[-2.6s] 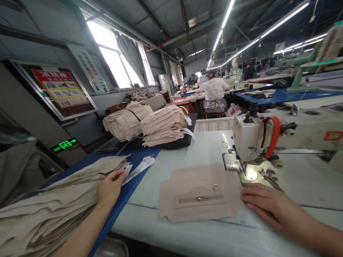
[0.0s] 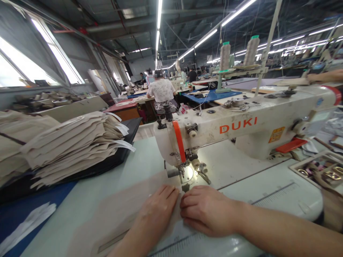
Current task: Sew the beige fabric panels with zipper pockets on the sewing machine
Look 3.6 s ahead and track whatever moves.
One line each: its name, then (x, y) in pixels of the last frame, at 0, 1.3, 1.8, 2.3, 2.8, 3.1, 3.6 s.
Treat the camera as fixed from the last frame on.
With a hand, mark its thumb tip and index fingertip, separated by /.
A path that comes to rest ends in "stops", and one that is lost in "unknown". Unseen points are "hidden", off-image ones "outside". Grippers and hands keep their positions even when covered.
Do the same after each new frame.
beige fabric panel with zipper pocket: (131, 223) (132, 220) (134, 211) (140, 202) (139, 201) (139, 202) (141, 195)
white label strip: (163, 193) (163, 193) (164, 188) (168, 181) (167, 181) (167, 180) (168, 176)
left hand: (168, 199)/(178, 199) (170, 199)/(179, 196) (175, 199)/(181, 188) (178, 190)/(184, 181) (179, 189)/(184, 179) (179, 189)/(184, 179) (179, 182)/(183, 175)
right hand: (184, 225)/(187, 223) (184, 202)/(184, 200) (183, 193)/(185, 192) (185, 187)/(188, 187) (186, 186)/(188, 186) (186, 187)/(187, 185) (187, 184)/(189, 187)

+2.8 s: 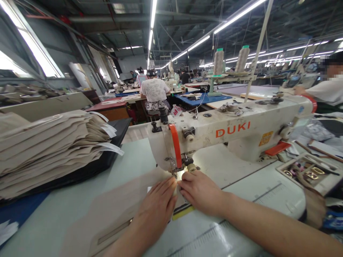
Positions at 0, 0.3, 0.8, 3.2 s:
beige fabric panel with zipper pocket: (128, 211) (128, 213) (131, 205) outside
white label strip: (160, 187) (160, 187) (161, 182) (135, 228)
left hand: (172, 196)/(178, 184) (173, 195)/(178, 185) (172, 188)/(177, 180) outside
right hand: (180, 192)/(182, 192) (180, 193)/(181, 191) (182, 190)/(183, 193) (180, 236)/(173, 229)

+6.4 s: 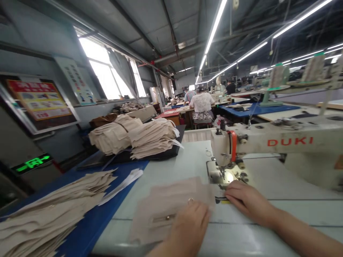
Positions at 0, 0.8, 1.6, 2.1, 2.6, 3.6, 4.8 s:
beige fabric panel with zipper pocket: (173, 211) (182, 201) (182, 203) (182, 203) (182, 203) (186, 192) (184, 194)
white label strip: hidden hidden (128, 182) (127, 183) (111, 181) (206, 177) (209, 184)
left hand: (207, 217)/(212, 215) (201, 198)/(199, 185) (116, 193)/(121, 193) (116, 190)/(119, 192) (109, 182)/(111, 185) (207, 180)/(209, 182) (211, 190)/(216, 191)
right hand: (228, 195)/(226, 202) (224, 215)/(215, 211) (227, 217)/(219, 210) (225, 214)/(217, 209) (225, 212)/(216, 209) (225, 208)/(221, 206) (224, 207)/(222, 206)

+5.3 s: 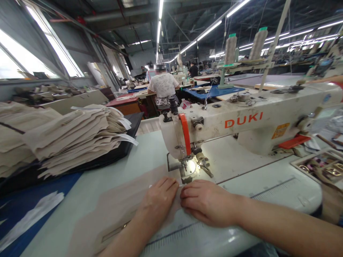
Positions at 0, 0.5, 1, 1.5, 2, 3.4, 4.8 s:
beige fabric panel with zipper pocket: (131, 216) (131, 213) (141, 199) (144, 192) (143, 193) (101, 235) hidden
white label strip: (163, 186) (163, 186) (169, 177) (170, 173) (170, 173) hidden hidden
left hand: (171, 188)/(178, 190) (173, 194)/(180, 186) (181, 186)/(186, 176) (182, 182)/(187, 172) (182, 182)/(188, 172) outside/(84, 247) outside
right hand: (185, 212)/(183, 210) (184, 194)/(183, 189) (188, 181)/(189, 180) (188, 177)/(189, 178) (188, 178)/(189, 178) (190, 188)/(190, 195) (191, 195)/(187, 198)

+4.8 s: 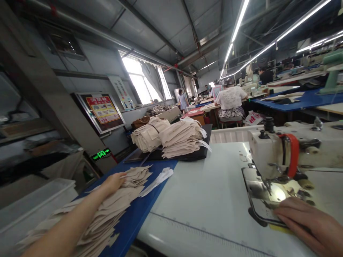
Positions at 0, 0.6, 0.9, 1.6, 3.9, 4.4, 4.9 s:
beige fabric panel with zipper pocket: (117, 183) (130, 171) (146, 178) (210, 209) (210, 195) (217, 206) (224, 218)
left hand: (129, 173)/(126, 173) (136, 164)/(133, 168) unknown
right hand: (282, 218)/(273, 218) (283, 217)/(272, 215) (279, 214)/(272, 215) (280, 210)/(277, 218) unknown

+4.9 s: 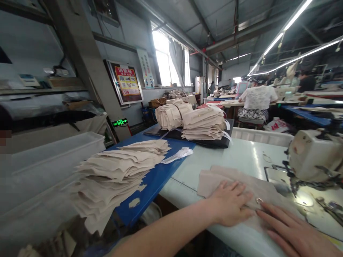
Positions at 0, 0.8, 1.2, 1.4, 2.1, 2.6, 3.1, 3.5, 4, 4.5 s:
beige fabric panel with zipper pocket: (244, 198) (243, 193) (243, 193) (243, 193) (243, 193) (243, 193) (243, 193) (246, 191) (242, 187) (241, 185)
white label strip: hidden hidden hidden hidden (179, 154) (175, 154) (173, 149) (242, 175) (274, 193) (272, 191)
left hand: (258, 214)/(254, 194) (173, 159)/(175, 161) (171, 157)/(173, 160) (172, 156)/(172, 159) (174, 158)/(171, 159) (172, 155)/(170, 157) (172, 152)/(171, 153) (235, 173)/(236, 177) (272, 191)/(276, 198) (271, 190)/(279, 199)

